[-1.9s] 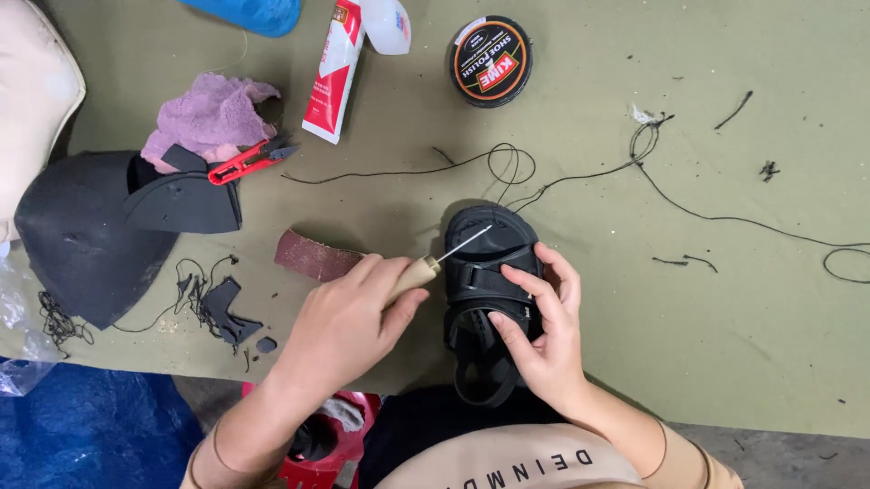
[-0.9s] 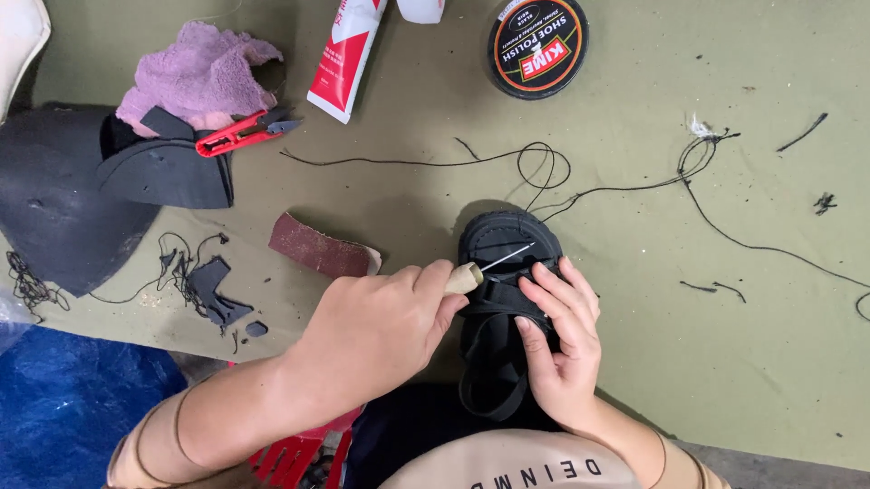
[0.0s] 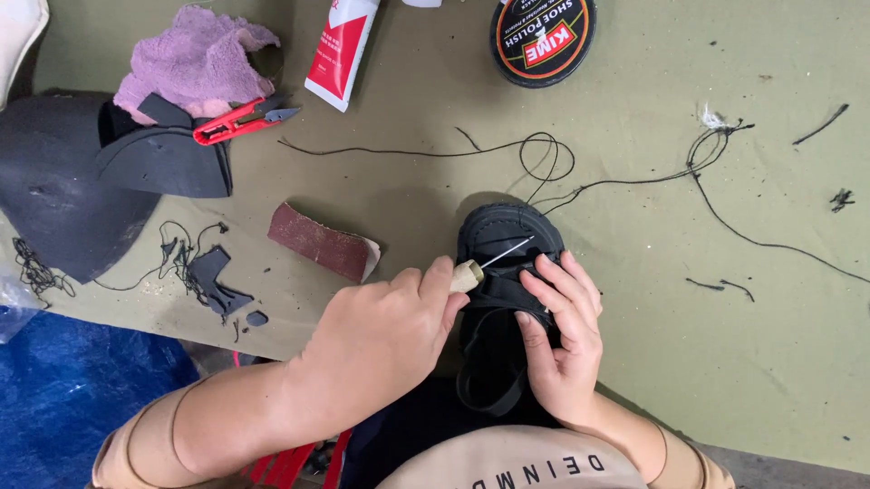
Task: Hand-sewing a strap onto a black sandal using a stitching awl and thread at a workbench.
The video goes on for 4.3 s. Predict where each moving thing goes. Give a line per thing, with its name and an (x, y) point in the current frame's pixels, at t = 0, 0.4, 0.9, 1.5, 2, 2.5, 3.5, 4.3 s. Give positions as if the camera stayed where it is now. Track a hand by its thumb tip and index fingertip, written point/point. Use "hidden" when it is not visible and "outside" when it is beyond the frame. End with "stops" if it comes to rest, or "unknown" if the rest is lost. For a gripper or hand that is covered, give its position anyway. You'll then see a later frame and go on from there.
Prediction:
wooden-handled stitching awl: (466, 276) (470, 274) (485, 268) (495, 261) (491, 258) (495, 253) (484, 259) (500, 245)
black sandal: (506, 299) (509, 300) (509, 293) (513, 289) (511, 284) (511, 283) (514, 285) (517, 280)
left hand: (458, 295)/(440, 274) (462, 291)/(434, 290) (482, 287)/(448, 297) (494, 280)/(461, 282) (492, 280)/(460, 271) (495, 273)/(463, 264) (477, 291)/(444, 275) (501, 271)/(461, 269)
right hand: (526, 311)/(529, 278) (527, 311)/(530, 278) (529, 305)/(530, 276) (540, 309)/(531, 274) (539, 308)/(525, 273) (540, 310)/(524, 275) (546, 310)/(528, 274) (548, 305)/(530, 269)

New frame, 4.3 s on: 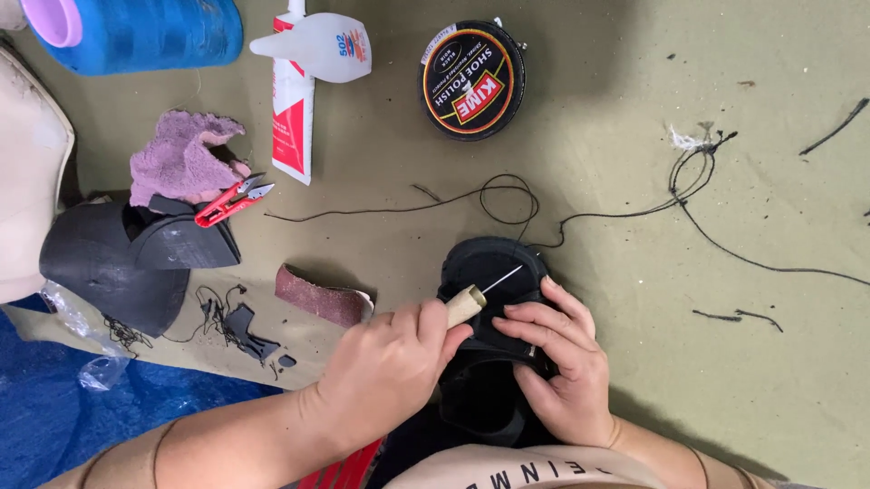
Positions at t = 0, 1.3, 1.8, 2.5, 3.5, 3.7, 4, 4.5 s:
wooden-handled stitching awl: (465, 304) (451, 311) (465, 297) (422, 356) (396, 367) (399, 366) (406, 371) (414, 383)
black sandal: (492, 333) (482, 347) (482, 335) (471, 394) (444, 424) (448, 423) (455, 424) (459, 435)
long black thread: (680, 201) (680, 201) (680, 201) (690, 231) outside outside (747, 301) (822, 334)
left hand: (468, 331)/(425, 335) (447, 333)/(407, 346) (459, 322)/(424, 327) (415, 373)/(380, 361) (393, 379)/(358, 366) (396, 375)/(359, 368) (403, 379)/(361, 375) (410, 396)/(372, 392)
right hand: (530, 354)/(500, 324) (516, 359)/(489, 335) (520, 359)/(489, 331) (529, 395)/(518, 297) outside outside (736, 459)/(725, 416) (515, 400)/(541, 393)

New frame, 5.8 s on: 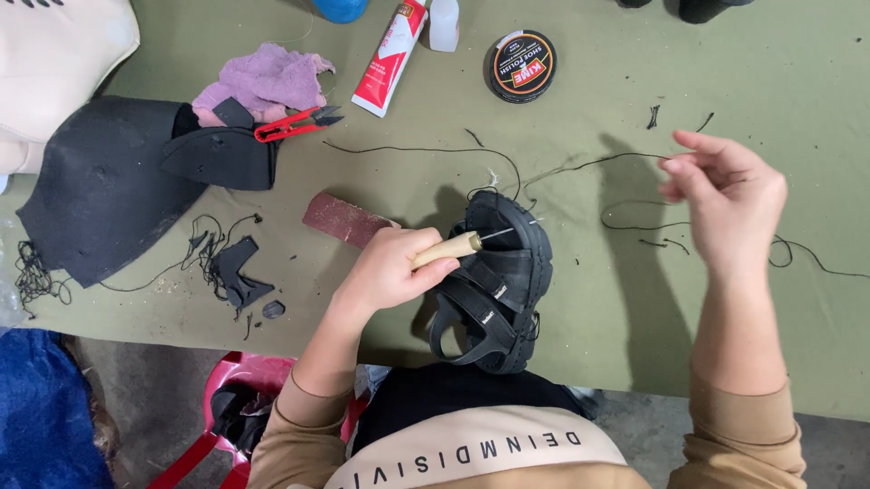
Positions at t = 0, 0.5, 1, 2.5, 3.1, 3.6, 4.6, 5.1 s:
long black thread: (650, 156) (706, 248) (717, 200) (691, 221) (698, 220) stops
right hand: (673, 160)/(676, 140) (744, 254)/(762, 271) outside (551, 232)/(560, 199) (554, 221)/(561, 193) (548, 224)/(558, 193) (548, 230)/(550, 187) (552, 226)/(560, 181)

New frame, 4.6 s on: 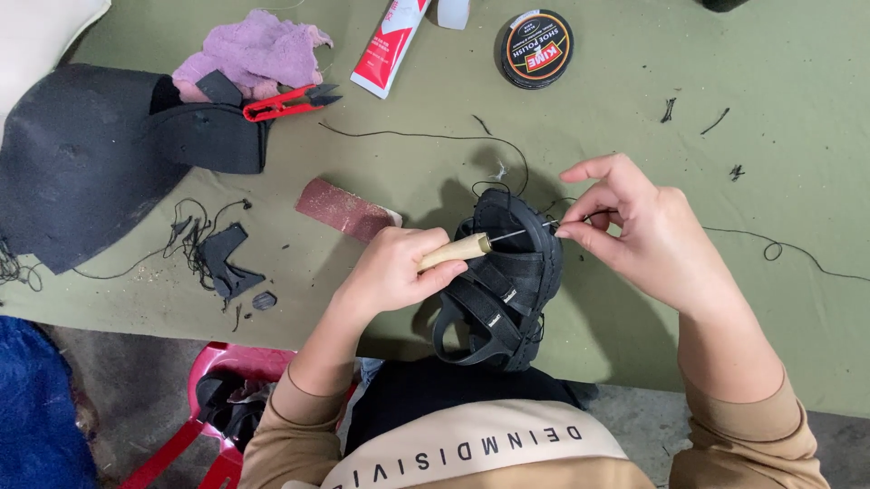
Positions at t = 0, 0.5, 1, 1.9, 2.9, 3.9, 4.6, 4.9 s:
wooden-handled stitching awl: (468, 247) (466, 247) (464, 249) (511, 267) (496, 296) (502, 296) (491, 286) (492, 294)
black sandal: (503, 283) (503, 282) (500, 283) (543, 292) (539, 304) (535, 304) (532, 296) (526, 301)
long black thread: (723, 231) (724, 230) (723, 231) (708, 228) stops
left hand: (460, 263)/(419, 263) (460, 263)/(418, 263) (457, 265)/(421, 268) (502, 280)/(475, 296) (502, 217)/(536, 209) (496, 319)/(477, 320) (486, 312)/(464, 302) (480, 309)/(480, 332)
right hand: (565, 232)/(570, 186) (570, 227)/(580, 180) (574, 235)/(579, 207) (570, 248)/(596, 238) (562, 267)/(591, 264) (561, 263)/(582, 257) (552, 248)/(570, 242) (545, 254)/(562, 246)

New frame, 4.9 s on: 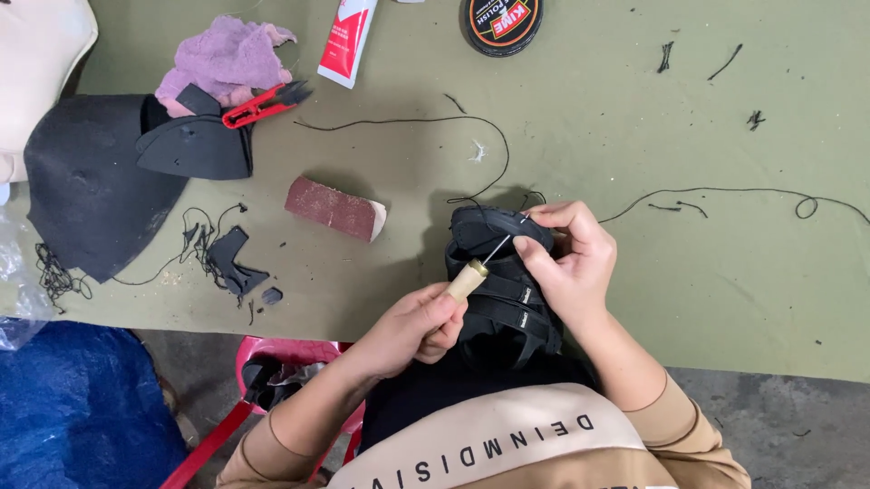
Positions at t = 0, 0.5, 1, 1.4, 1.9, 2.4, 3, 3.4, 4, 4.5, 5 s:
left hand: (455, 296)/(459, 319) (472, 299)/(452, 292) (464, 305)/(464, 325) (466, 299)/(448, 292) (473, 304)/(453, 295) (469, 308)/(463, 322) (472, 308)/(452, 298) (470, 309)/(454, 305) (471, 308)/(452, 297) (469, 313)/(453, 311) (469, 313)/(450, 306)
right hand: (518, 235)/(536, 225) (526, 228)/(542, 219) (523, 237)/(541, 226) (524, 231)/(541, 225) (528, 237)/(548, 225) (535, 249)/(556, 232) (531, 242)/(548, 228) (530, 243)/(547, 229) (520, 242)/(543, 229) stops

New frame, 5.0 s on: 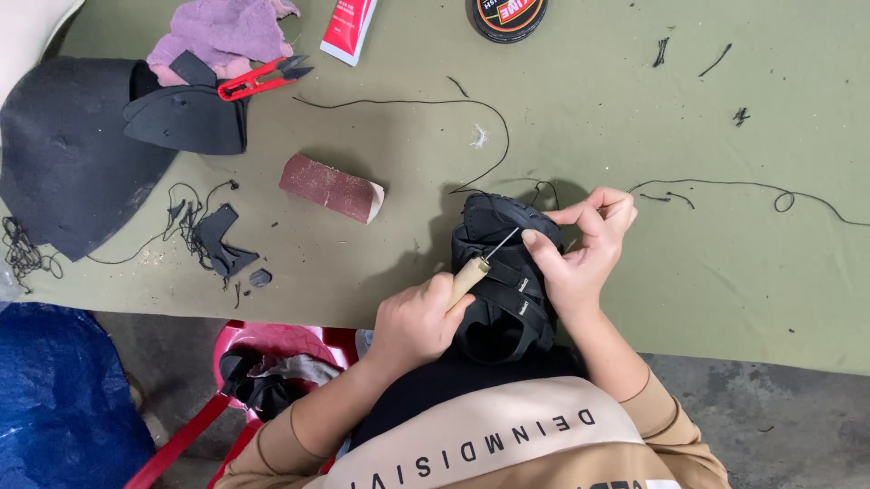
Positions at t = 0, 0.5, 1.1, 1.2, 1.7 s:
wooden-handled stitching awl: (470, 274) (465, 276) (463, 282) (465, 283) (457, 288)
black sandal: (504, 276) (503, 275) (504, 277) (506, 277) (519, 266)
left hand: (467, 298)/(447, 290) (462, 300)/(447, 293) (461, 306)/(444, 301) (456, 303)/(453, 314) (454, 311)/(436, 305)
right hand: (522, 227)/(546, 218) (522, 228)/(548, 219) (524, 228)/(548, 219) (524, 232)/(547, 222) (554, 218)/(573, 217)

